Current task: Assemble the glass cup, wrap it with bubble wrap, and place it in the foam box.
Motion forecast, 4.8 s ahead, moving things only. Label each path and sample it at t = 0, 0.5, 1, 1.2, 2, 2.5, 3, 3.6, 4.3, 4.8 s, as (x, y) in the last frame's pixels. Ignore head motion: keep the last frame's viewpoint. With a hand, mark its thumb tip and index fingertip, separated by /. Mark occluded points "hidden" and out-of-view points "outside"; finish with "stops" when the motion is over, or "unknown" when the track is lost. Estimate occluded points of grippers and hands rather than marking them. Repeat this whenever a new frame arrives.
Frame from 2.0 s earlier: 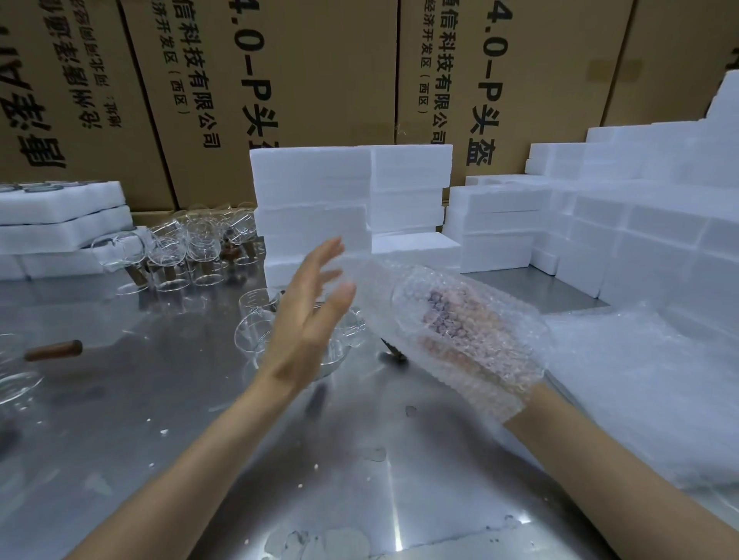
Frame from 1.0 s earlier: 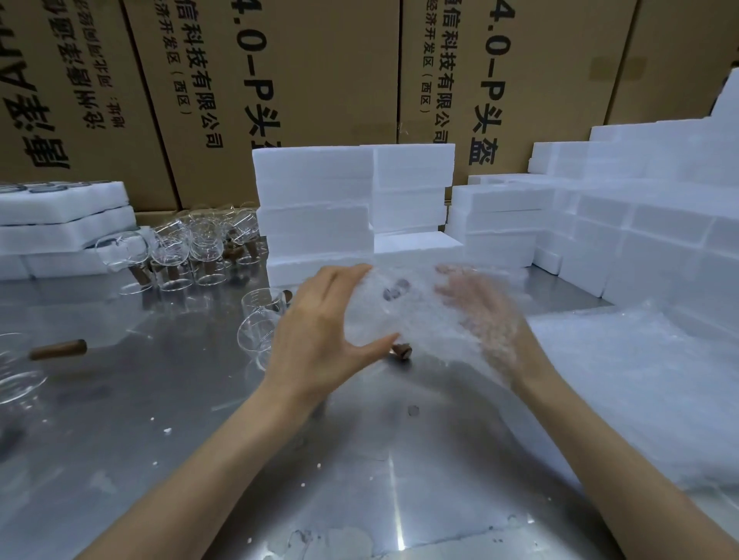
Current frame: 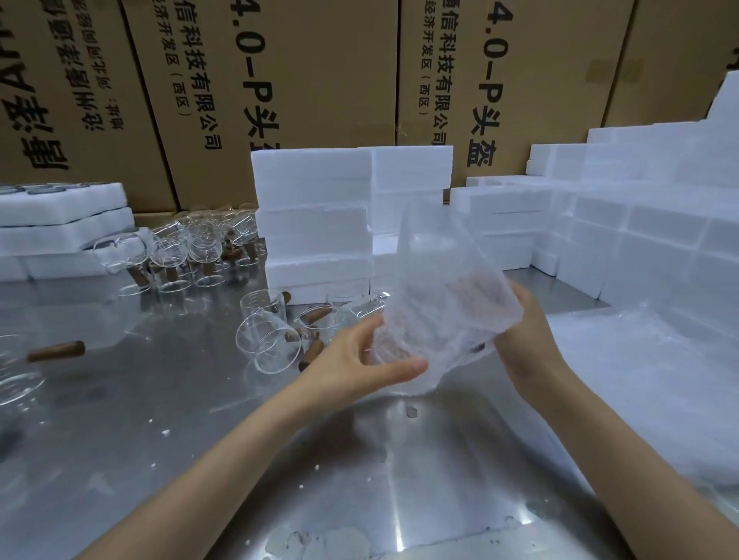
glass cup with wooden handle: (413, 344) (414, 367) (409, 378) (408, 380) (413, 384) (413, 384) (414, 389) (430, 385) stops
bubble wrap bag: (445, 300) (428, 335) (402, 352) (408, 357) (417, 382) (416, 384) (414, 389) (434, 386) stops
left hand: (424, 364)/(418, 329) (421, 380)/(413, 332) (424, 360)/(423, 336) (425, 367)/(428, 327) (432, 392)/(410, 380) (416, 369)/(409, 368) (409, 367)/(407, 372) (378, 274)/(382, 281) (374, 278)/(380, 275) (379, 278)/(381, 290)
right hand: (457, 299)/(445, 299) (435, 324)/(427, 317) (405, 333)/(418, 364) (409, 328)/(407, 299) (416, 340)/(408, 364) (424, 331)/(393, 352) (412, 337)/(403, 373) (488, 254)/(475, 259) (470, 262)/(465, 266) (474, 263)/(469, 269)

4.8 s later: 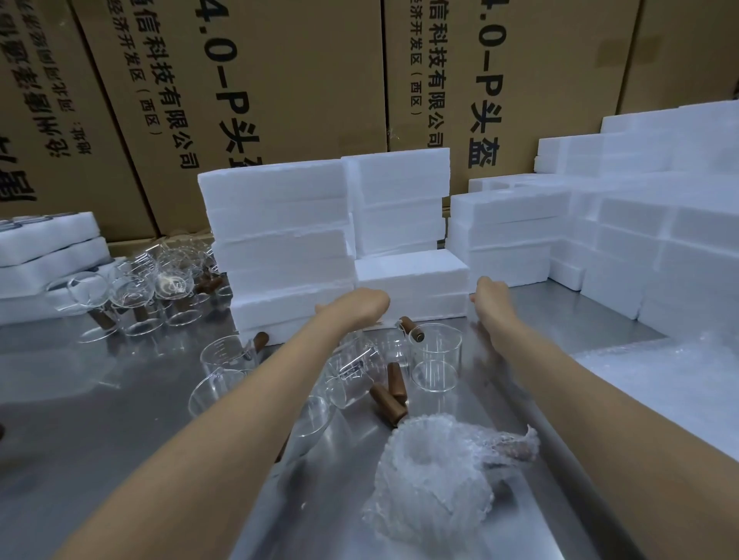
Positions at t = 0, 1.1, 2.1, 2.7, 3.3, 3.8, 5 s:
glass cup with wooden handle: (433, 479) (433, 479) (433, 479) (433, 479) (433, 479) (455, 444) (330, 323)
bubble wrap bag: (439, 479) (439, 479) (439, 479) (439, 479) (439, 479) (456, 442) (331, 320)
white foam box base: (416, 305) (432, 308) (435, 311) (357, 384) (338, 378) stops
white foam box lid: (411, 271) (429, 275) (431, 252) (368, 317) (318, 277) (256, 224) (284, 225)
left hand: (370, 310)/(375, 324) (359, 313)/(368, 320) (385, 302)/(340, 245) (344, 402)/(281, 317) (307, 336)/(244, 311) (243, 278)/(224, 311) (263, 287)/(246, 318)
right hand: (483, 285)/(477, 290) (508, 277)/(495, 288) (497, 246)/(515, 263) (429, 309)/(464, 307) (481, 366)/(503, 417) (480, 359)/(506, 391) (395, 282)/(399, 299)

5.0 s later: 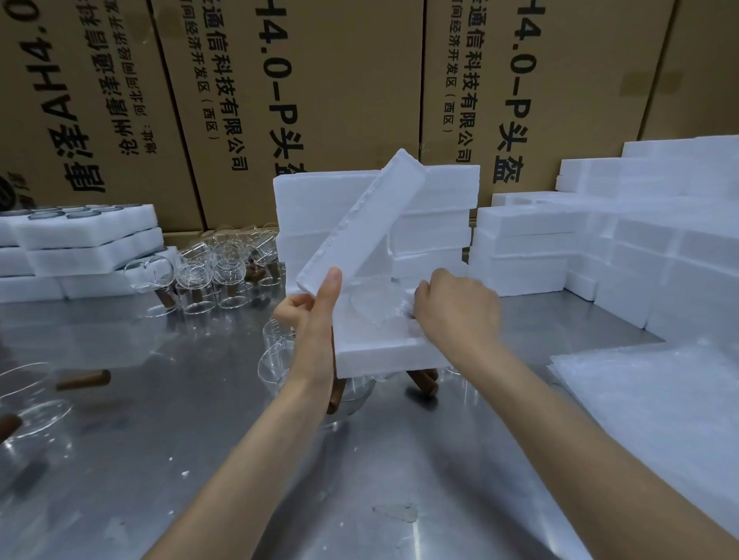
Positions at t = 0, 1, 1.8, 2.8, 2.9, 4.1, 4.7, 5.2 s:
white foam box base: (398, 337) (398, 337) (410, 351) (490, 322) (499, 320) (556, 180) (533, 195) (538, 196)
white foam box lid: (361, 224) (419, 288) (409, 297) (482, 270) (494, 268) (559, 151) (536, 172) (541, 172)
left hand: (342, 270)/(314, 298) (392, 334)/(337, 250) (359, 298)/(349, 280) (461, 273)/(423, 270) (458, 270)/(444, 275) (503, 255)/(488, 258) (505, 284)/(489, 276) (508, 291)/(493, 280)
right hand: (434, 277)/(437, 292) (519, 264)/(479, 274) (468, 288)/(470, 313) (526, 251)/(527, 262) (531, 249)/(533, 259) (580, 138)/(584, 165) (562, 149)/(584, 179) (580, 150)/(602, 194)

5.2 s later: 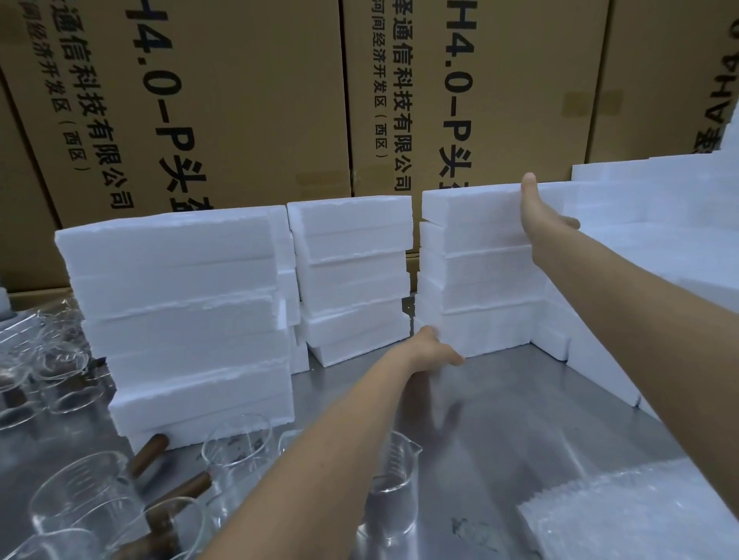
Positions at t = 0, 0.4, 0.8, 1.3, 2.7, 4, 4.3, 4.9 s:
glass cup with wooden handle: (388, 485) (388, 485) (388, 485) (405, 456) (322, 502) (331, 496) (329, 489) (329, 487)
left hand: (460, 359)/(441, 340) (433, 352)/(423, 334) (302, 456)/(333, 439) outside/(324, 478) outside/(319, 506) outside/(316, 500) outside/(311, 475) (223, 520)/(285, 477)
right hand: (531, 174)/(561, 226) (540, 213)/(576, 254) (390, 364)/(428, 358) (329, 489)/(420, 445) (382, 466)/(389, 516) (396, 481)/(407, 522) (388, 457)/(380, 508) (363, 479)/outside

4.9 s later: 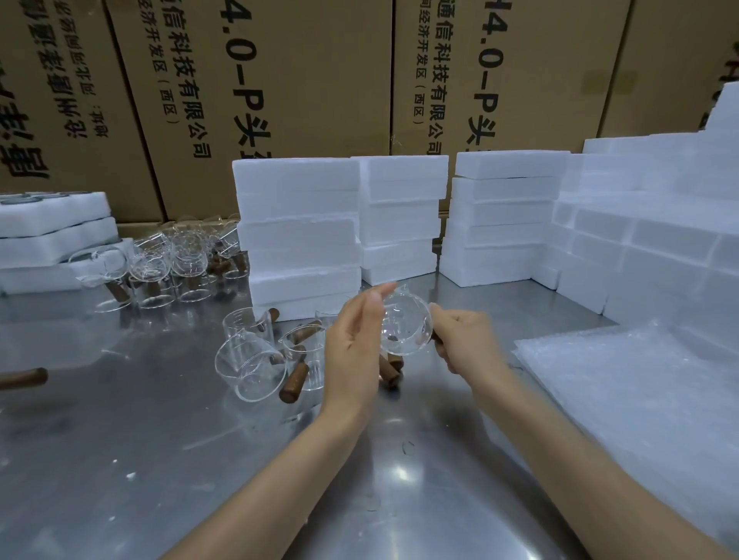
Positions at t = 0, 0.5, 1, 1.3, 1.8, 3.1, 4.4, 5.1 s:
glass cup with wooden handle: (402, 321) (404, 324) (420, 314) (403, 328) (397, 328) (393, 308) (404, 302) (389, 302)
left hand: (378, 289)/(400, 282) (441, 344)/(405, 289) (424, 321)/(404, 288) (391, 304)/(386, 305) (415, 298)/(390, 298) (428, 343)/(374, 265) (410, 325)/(382, 273) (400, 323)/(377, 267)
right hand: (426, 309)/(433, 354) (432, 316)/(451, 350) (428, 323)/(433, 346) (424, 318)/(430, 359) (430, 293)/(440, 337) (426, 291)/(415, 301) (411, 288)/(396, 291) (411, 290)/(384, 307)

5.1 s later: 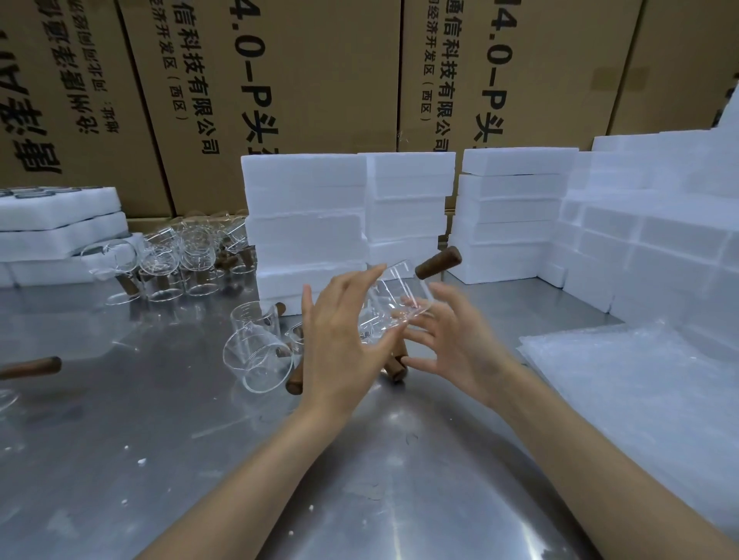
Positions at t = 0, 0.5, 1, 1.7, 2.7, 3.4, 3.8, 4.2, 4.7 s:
glass cup with wooden handle: (395, 297) (405, 293) (432, 336) (441, 361) (455, 371) (454, 372) (458, 379) stops
bubble wrap bag: hidden hidden (681, 410) (681, 410) (681, 410) (709, 411) (639, 312) (421, 349) (400, 327)
left hand: (405, 317)/(383, 262) (430, 315)/(381, 260) (444, 357)/(426, 308) (456, 382)/(423, 360) (461, 397)/(443, 349) (463, 399)/(444, 350) (476, 370)/(441, 297) (391, 302)/(400, 279) (360, 273)/(370, 273)
right hand: (417, 285)/(390, 302) (420, 291)/(403, 298) (484, 300)/(465, 321) (511, 290)/(511, 298) (543, 318)/(540, 302) (621, 329)/(603, 309) (550, 229)/(514, 194) (392, 245)/(374, 239) (448, 298)/(444, 299)

